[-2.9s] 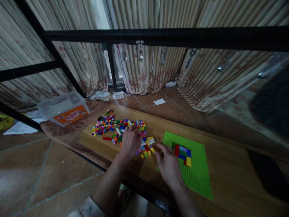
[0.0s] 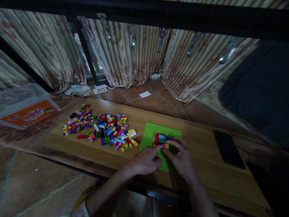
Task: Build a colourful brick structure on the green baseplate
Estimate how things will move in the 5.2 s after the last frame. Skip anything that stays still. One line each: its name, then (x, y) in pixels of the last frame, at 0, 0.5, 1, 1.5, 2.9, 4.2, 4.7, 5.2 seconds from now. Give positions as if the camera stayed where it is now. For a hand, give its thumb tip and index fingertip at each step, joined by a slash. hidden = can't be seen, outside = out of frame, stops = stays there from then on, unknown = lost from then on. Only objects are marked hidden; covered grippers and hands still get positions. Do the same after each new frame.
left hand: (162, 162)/(166, 146) (162, 161)/(165, 145) (162, 162)/(165, 146) (163, 162)/(165, 146) (163, 162)/(164, 144) (155, 149)/(157, 142) (155, 151)/(158, 141) (128, 130)/(130, 126)
right hand: (165, 148)/(166, 142) (166, 150)/(167, 143) (166, 149)/(164, 144) (165, 148)/(166, 142) (165, 149)/(164, 143) (164, 144)/(162, 143) (165, 143)/(165, 142) (167, 141)/(166, 140)

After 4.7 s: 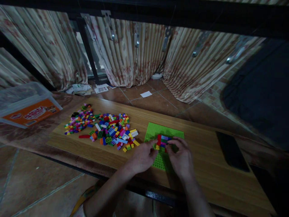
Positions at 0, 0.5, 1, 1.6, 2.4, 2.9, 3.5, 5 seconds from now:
small yellow brick: hidden hidden (137, 144) (138, 140) (137, 143) (170, 142) (143, 149) hidden
left hand: (157, 151)/(160, 141) (130, 130)/(132, 126) (125, 130)/(129, 127) (125, 132)/(130, 129) (128, 132)/(133, 130) (146, 144)/(151, 140) (121, 123)/(121, 120) (113, 124)/(113, 122)
right hand: (168, 144)/(167, 143) (170, 142)/(169, 141) (137, 147)/(135, 142) (141, 143)/(140, 142) (137, 146)/(136, 144) (169, 144)/(169, 141) (144, 151)/(140, 148) (132, 148)/(129, 144)

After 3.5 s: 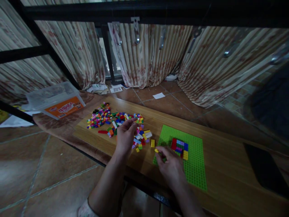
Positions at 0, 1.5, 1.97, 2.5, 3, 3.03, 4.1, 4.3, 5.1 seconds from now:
small yellow brick: (157, 151) hidden hidden hidden hidden hidden hidden hidden (151, 144)
small red brick: hidden (143, 141) (150, 143) (185, 153) (183, 151) (183, 151) (183, 151) (182, 152) (190, 151)
left hand: (138, 123)/(137, 119) (131, 122)/(131, 120) (133, 123)/(132, 121) (155, 137)/(156, 136) (159, 138)/(160, 137) (159, 138)/(160, 138) (157, 138)/(160, 138) (158, 140)/(162, 139) (176, 160)/(179, 152)
right hand: (158, 153)/(154, 149) (146, 148)/(143, 144) (151, 145)/(148, 141) (186, 154)/(184, 150) (183, 153)/(180, 148) (184, 153)/(180, 148) (184, 154)/(183, 146) (185, 154)/(183, 147) (189, 153)/(190, 151)

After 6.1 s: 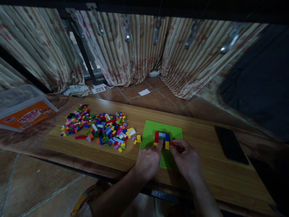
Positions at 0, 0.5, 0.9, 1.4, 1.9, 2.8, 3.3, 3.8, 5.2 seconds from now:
small red brick: (172, 143) (171, 144) (169, 144) (163, 144) (161, 145) (166, 142) stops
left hand: (159, 153)/(162, 141) (158, 153)/(161, 142) (159, 153)/(161, 142) (163, 145)/(166, 148) (163, 145)/(164, 147) (156, 139)/(158, 143) (156, 140)/(158, 143) (156, 142)/(159, 145) (164, 157)/(165, 143)
right hand: (172, 145)/(172, 144) (171, 146)/(171, 144) (170, 146)/(169, 144) (164, 148)/(161, 145) (162, 148)/(159, 143) (165, 144)/(166, 141) (164, 143)/(165, 140) (164, 143)/(165, 140) (168, 143)/(166, 143)

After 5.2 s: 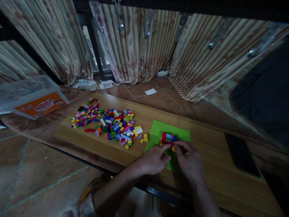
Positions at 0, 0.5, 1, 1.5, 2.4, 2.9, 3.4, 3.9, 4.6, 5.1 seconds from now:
small yellow brick: (142, 140) (142, 140) (142, 140) (142, 140) (142, 140) (142, 140) (142, 140) (154, 140) (172, 138) (176, 141)
left hand: (171, 158)/(172, 144) (171, 158)/(172, 145) (171, 157)/(172, 144) (171, 157)/(172, 143) (171, 158)/(172, 145) (172, 160)/(174, 147) (136, 120)/(136, 120) (135, 122)/(135, 121) (151, 133)/(153, 133) (158, 142)/(161, 140)
right hand: (176, 144)/(174, 145) (175, 144)/(173, 145) (176, 144)/(174, 145) (175, 144)/(174, 145) (175, 143)/(174, 144) (178, 141)/(178, 144) (148, 144)/(146, 140) (141, 141)/(139, 140) (172, 141)/(171, 138) (179, 141)/(176, 140)

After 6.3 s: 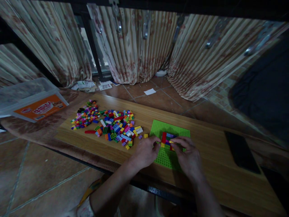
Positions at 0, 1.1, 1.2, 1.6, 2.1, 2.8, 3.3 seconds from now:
left hand: (159, 145)/(163, 144) (160, 150)/(168, 143) (160, 150)/(168, 143) (159, 149)/(167, 143) (161, 151)/(166, 144) (170, 151)/(171, 148) (177, 163)/(177, 161)
right hand: (173, 143)/(170, 142) (171, 142)/(172, 139) (176, 141)/(176, 138) (171, 141)/(171, 136) (170, 141)/(170, 136) (175, 138)/(174, 136) unknown

